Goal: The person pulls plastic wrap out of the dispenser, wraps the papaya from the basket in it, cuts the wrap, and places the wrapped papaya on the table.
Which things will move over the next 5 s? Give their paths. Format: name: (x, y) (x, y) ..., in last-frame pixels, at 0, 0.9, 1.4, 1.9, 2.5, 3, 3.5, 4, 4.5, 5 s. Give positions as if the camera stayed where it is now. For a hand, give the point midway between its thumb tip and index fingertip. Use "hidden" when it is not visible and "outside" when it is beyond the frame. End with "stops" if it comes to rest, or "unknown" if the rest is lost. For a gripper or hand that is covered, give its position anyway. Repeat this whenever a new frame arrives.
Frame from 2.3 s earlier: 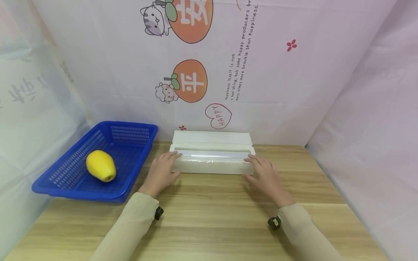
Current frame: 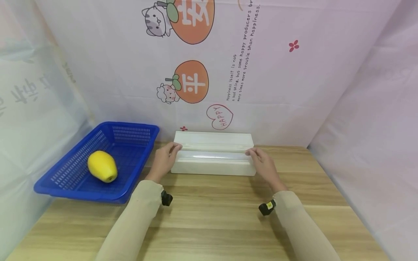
clear plastic wrap sheet: (214, 154) (214, 151) (214, 149) (215, 147) (215, 144) (215, 142) (217, 139) (217, 137) (218, 134) (218, 132)
left hand: (184, 146) (183, 141) (183, 138) (182, 133) (181, 128) (180, 124) (179, 120) (178, 114) (177, 109) (176, 106)
right hand: (253, 152) (255, 147) (257, 143) (260, 140) (262, 136) (266, 132) (269, 128) (272, 123) (275, 118) (277, 115)

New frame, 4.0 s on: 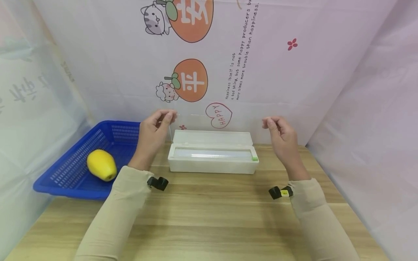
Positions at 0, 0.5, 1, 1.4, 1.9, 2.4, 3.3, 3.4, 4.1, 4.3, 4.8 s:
clear plastic wrap sheet: (216, 135) (217, 132) (217, 130) (217, 128) (218, 126) (218, 123) (219, 125) (218, 125) (218, 134) (218, 139) (218, 153)
left hand: (177, 113) (176, 107) (175, 104) (174, 100) (173, 95) (172, 90) (171, 95) (170, 96) (168, 112) (168, 120) (172, 136)
right hand: (271, 121) (274, 116) (276, 113) (277, 109) (281, 105) (283, 99) (286, 104) (285, 104) (286, 122) (284, 129) (280, 145)

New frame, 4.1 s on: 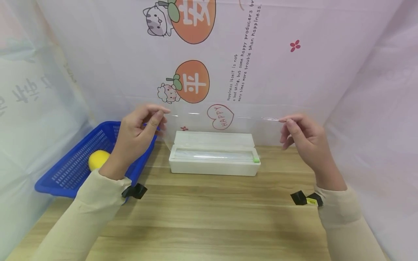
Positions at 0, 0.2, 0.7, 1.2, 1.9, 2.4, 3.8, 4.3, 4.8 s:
clear plastic wrap sheet: (219, 136) (219, 141) (220, 155) (219, 167) (218, 181) (217, 192) (214, 207) stops
left hand: (170, 114) (169, 121) (173, 138) (178, 149) (175, 180) (179, 207) (179, 240) (181, 235) (181, 220)
right hand: (289, 124) (286, 131) (282, 148) (278, 158) (276, 189) (267, 209) (262, 235) (258, 228) (256, 216)

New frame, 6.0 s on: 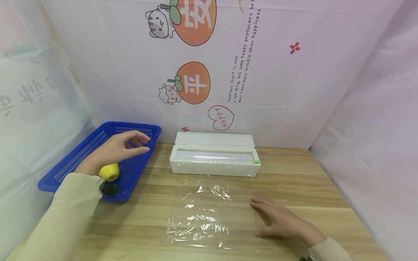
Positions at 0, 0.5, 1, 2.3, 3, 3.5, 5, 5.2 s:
yellow papaya: (108, 170) (108, 170) (108, 170) (105, 165) (110, 152) (122, 143) (185, 167) (191, 172)
left hand: (153, 146) (136, 133) (124, 138) (108, 156) (113, 141) (125, 131) (194, 164) (200, 170)

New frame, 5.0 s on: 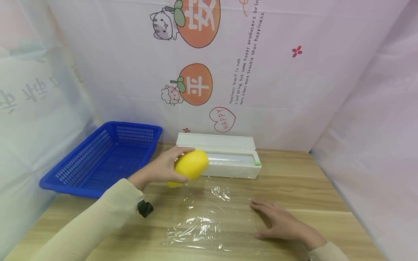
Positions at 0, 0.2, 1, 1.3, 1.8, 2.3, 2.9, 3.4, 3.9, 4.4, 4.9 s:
yellow papaya: (189, 167) (194, 172) (218, 204) (221, 211) (222, 210) (222, 209) (221, 207) (220, 205) (219, 208) stops
left hand: (196, 164) (202, 171) (225, 202) (228, 208) (227, 208) (227, 207) (226, 204) (225, 203) (224, 206) (222, 204) (205, 200)

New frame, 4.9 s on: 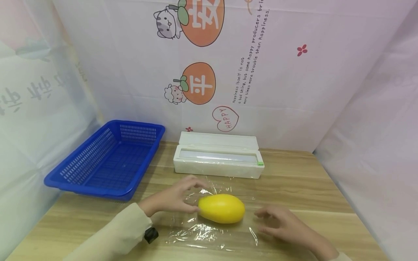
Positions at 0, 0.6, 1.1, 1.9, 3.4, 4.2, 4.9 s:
yellow papaya: (221, 208) (221, 208) (221, 208) (221, 208) (220, 202) (220, 192) (219, 189)
clear plastic wrap sheet: (216, 215) (216, 215) (219, 213) (220, 205) (221, 196) (220, 189) (219, 187)
left hand: (208, 200) (190, 243) (188, 243) (192, 224) (203, 193) (206, 182) (208, 180)
right hand: (261, 222) (261, 247) (264, 251) (266, 230) (252, 200) (248, 191) (252, 183)

